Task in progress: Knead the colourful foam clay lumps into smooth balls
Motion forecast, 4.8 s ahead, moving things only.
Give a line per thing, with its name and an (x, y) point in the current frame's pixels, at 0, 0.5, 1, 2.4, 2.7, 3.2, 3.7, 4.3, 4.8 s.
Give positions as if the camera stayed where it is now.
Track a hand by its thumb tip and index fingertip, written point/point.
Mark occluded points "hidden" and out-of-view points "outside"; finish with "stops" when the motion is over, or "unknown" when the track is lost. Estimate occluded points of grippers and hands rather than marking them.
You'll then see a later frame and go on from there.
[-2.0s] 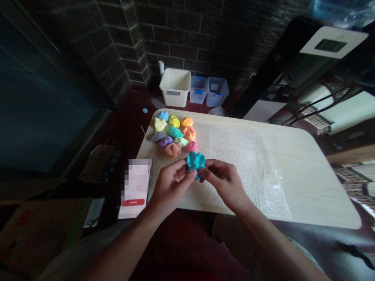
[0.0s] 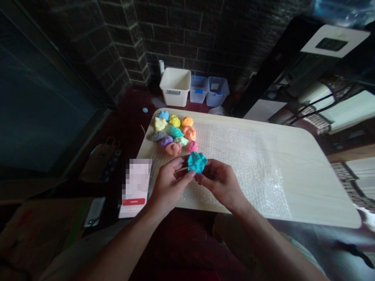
teal foam clay lump: (197, 162) (193, 162) (194, 164) (195, 169) (200, 171) (194, 173) (191, 166) (201, 163) (203, 168)
left hand: (201, 172)/(200, 159) (199, 169)/(199, 162) (202, 169)/(199, 162) (189, 158)/(193, 170) (194, 162)/(196, 172) (187, 156)/(193, 172) (183, 152)/(191, 159) (195, 161)/(199, 165) (203, 171)/(198, 161)
right hand: (192, 178)/(197, 172) (196, 176)/(196, 172) (201, 165)/(198, 169) (202, 156)/(199, 174) (205, 156)/(202, 171) (199, 155)/(197, 174) (196, 165)/(194, 162) (195, 171)/(194, 159) (198, 175)/(202, 165)

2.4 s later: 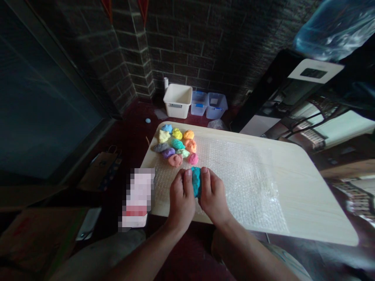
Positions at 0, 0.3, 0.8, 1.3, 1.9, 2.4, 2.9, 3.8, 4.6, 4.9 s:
teal foam clay lump: (196, 180) (201, 183) (195, 184) (192, 177) (202, 175) (204, 180) (199, 175) (202, 190) (195, 181) (198, 190)
left hand: (191, 170)/(194, 181) (195, 174)/(197, 183) (189, 168)/(194, 183) (186, 165)/(192, 171) (196, 173)/(200, 177) (204, 183)/(199, 173) (199, 175)/(194, 174) (202, 181)/(201, 194) (196, 175)/(197, 177) (202, 190)/(202, 187)
right hand: (203, 168)/(199, 185) (205, 169)/(202, 183) (200, 167)/(198, 185) (197, 177)/(195, 173) (197, 182)/(195, 170) (199, 186)/(203, 177) (197, 182)/(197, 188) (201, 177)/(205, 191) (203, 177)/(202, 191) (198, 184)/(203, 190)

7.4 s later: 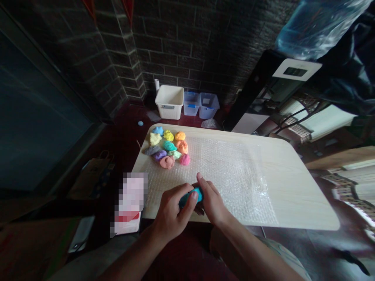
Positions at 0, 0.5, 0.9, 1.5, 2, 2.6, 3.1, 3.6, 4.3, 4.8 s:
teal foam clay lump: (192, 196) (192, 202) (192, 194) (193, 192) (185, 191) (184, 187) (185, 191) (184, 192) (182, 186) (181, 184)
left hand: (196, 193)/(194, 205) (190, 184)/(189, 200) (188, 180)/(188, 196) (196, 189)/(191, 200) (190, 184)/(185, 197) (189, 180)/(190, 182) (191, 184)/(190, 188) (187, 182)/(189, 184) (194, 185)/(193, 183) (183, 175)/(184, 174)
right hand: (199, 172)/(195, 194) (195, 179)/(197, 201) (204, 170)/(196, 194) (203, 170)/(200, 193) (193, 180)/(194, 194) (190, 183)/(192, 190) (189, 188)/(193, 196) (189, 182)/(192, 197) (191, 176)/(193, 191) (183, 187)/(183, 187)

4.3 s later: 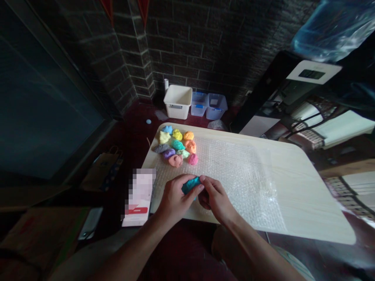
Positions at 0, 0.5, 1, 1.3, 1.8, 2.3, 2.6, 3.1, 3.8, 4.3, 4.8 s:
teal foam clay lump: (191, 185) (190, 182) (198, 182) (201, 179) (201, 183) (206, 182) (203, 183) (204, 185) (198, 185) (198, 181) (201, 180)
left hand: (203, 184)/(202, 182) (194, 174)/(193, 173) (198, 179)/(196, 180) (195, 176)/(194, 176) (194, 182)/(201, 179) (196, 181)/(202, 179) (197, 180)/(198, 178) (200, 182)/(198, 180) (196, 178)/(196, 180) (198, 176)/(198, 176) (195, 174)/(194, 172)
right hand: (200, 175)/(201, 191) (193, 186)/(192, 186) (200, 182)/(197, 183) (200, 183)/(199, 176) (203, 185)/(197, 183) (204, 182)/(200, 182) (202, 182)/(199, 184) (200, 182)/(199, 184) (198, 184)/(197, 183) (199, 182)/(198, 179) (207, 173)/(204, 177)

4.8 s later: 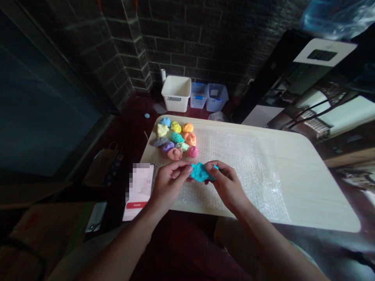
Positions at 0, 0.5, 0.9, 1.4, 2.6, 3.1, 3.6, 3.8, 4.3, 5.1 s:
teal foam clay lump: (201, 173) (200, 169) (196, 171) (197, 177) (194, 176) (191, 178) (192, 177) (190, 177) (189, 178) (195, 192)
left hand: (195, 167)/(194, 165) (196, 168)/(194, 165) (200, 175)/(196, 166) (194, 176)/(200, 174) (203, 180)/(201, 175) (197, 176)/(197, 176) (201, 175)/(202, 173) (199, 174)/(200, 174) (198, 174)/(199, 173) (203, 177)/(203, 177)
right hand: (208, 165)/(205, 170) (210, 165)/(206, 167) (202, 175)/(201, 168) (200, 180)/(198, 174) (200, 176)/(201, 176) (198, 176)/(199, 178) (200, 176)/(199, 173) (198, 175)/(198, 175) (200, 174)/(200, 172) (200, 180)/(203, 189)

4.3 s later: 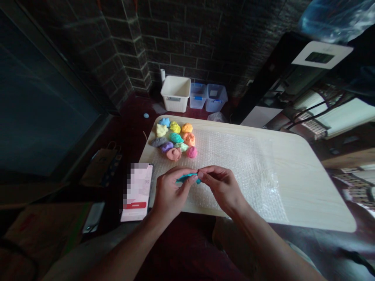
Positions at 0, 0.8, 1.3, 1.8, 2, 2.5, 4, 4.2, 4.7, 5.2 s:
teal foam clay lump: (188, 179) (194, 192) (198, 195) (192, 197) (193, 197) (194, 192) (194, 191) (193, 190) (190, 174) (190, 176)
left hand: (197, 175)/(198, 174) (202, 178)/(202, 178) (203, 179)/(202, 172) (196, 176)/(197, 178) (196, 174)/(196, 176) (199, 173)/(200, 173) (196, 173)/(200, 171) (197, 172)/(199, 166) (200, 176)/(197, 170) (199, 178)/(198, 168)
right hand: (199, 175)/(199, 173) (200, 181)/(202, 190) (200, 175)/(199, 180) (197, 180)/(201, 187) (200, 177)/(200, 182) (200, 179)/(194, 172) (198, 175)/(198, 179) (199, 173)/(196, 176) (205, 167)/(199, 171) (201, 170)/(194, 174)

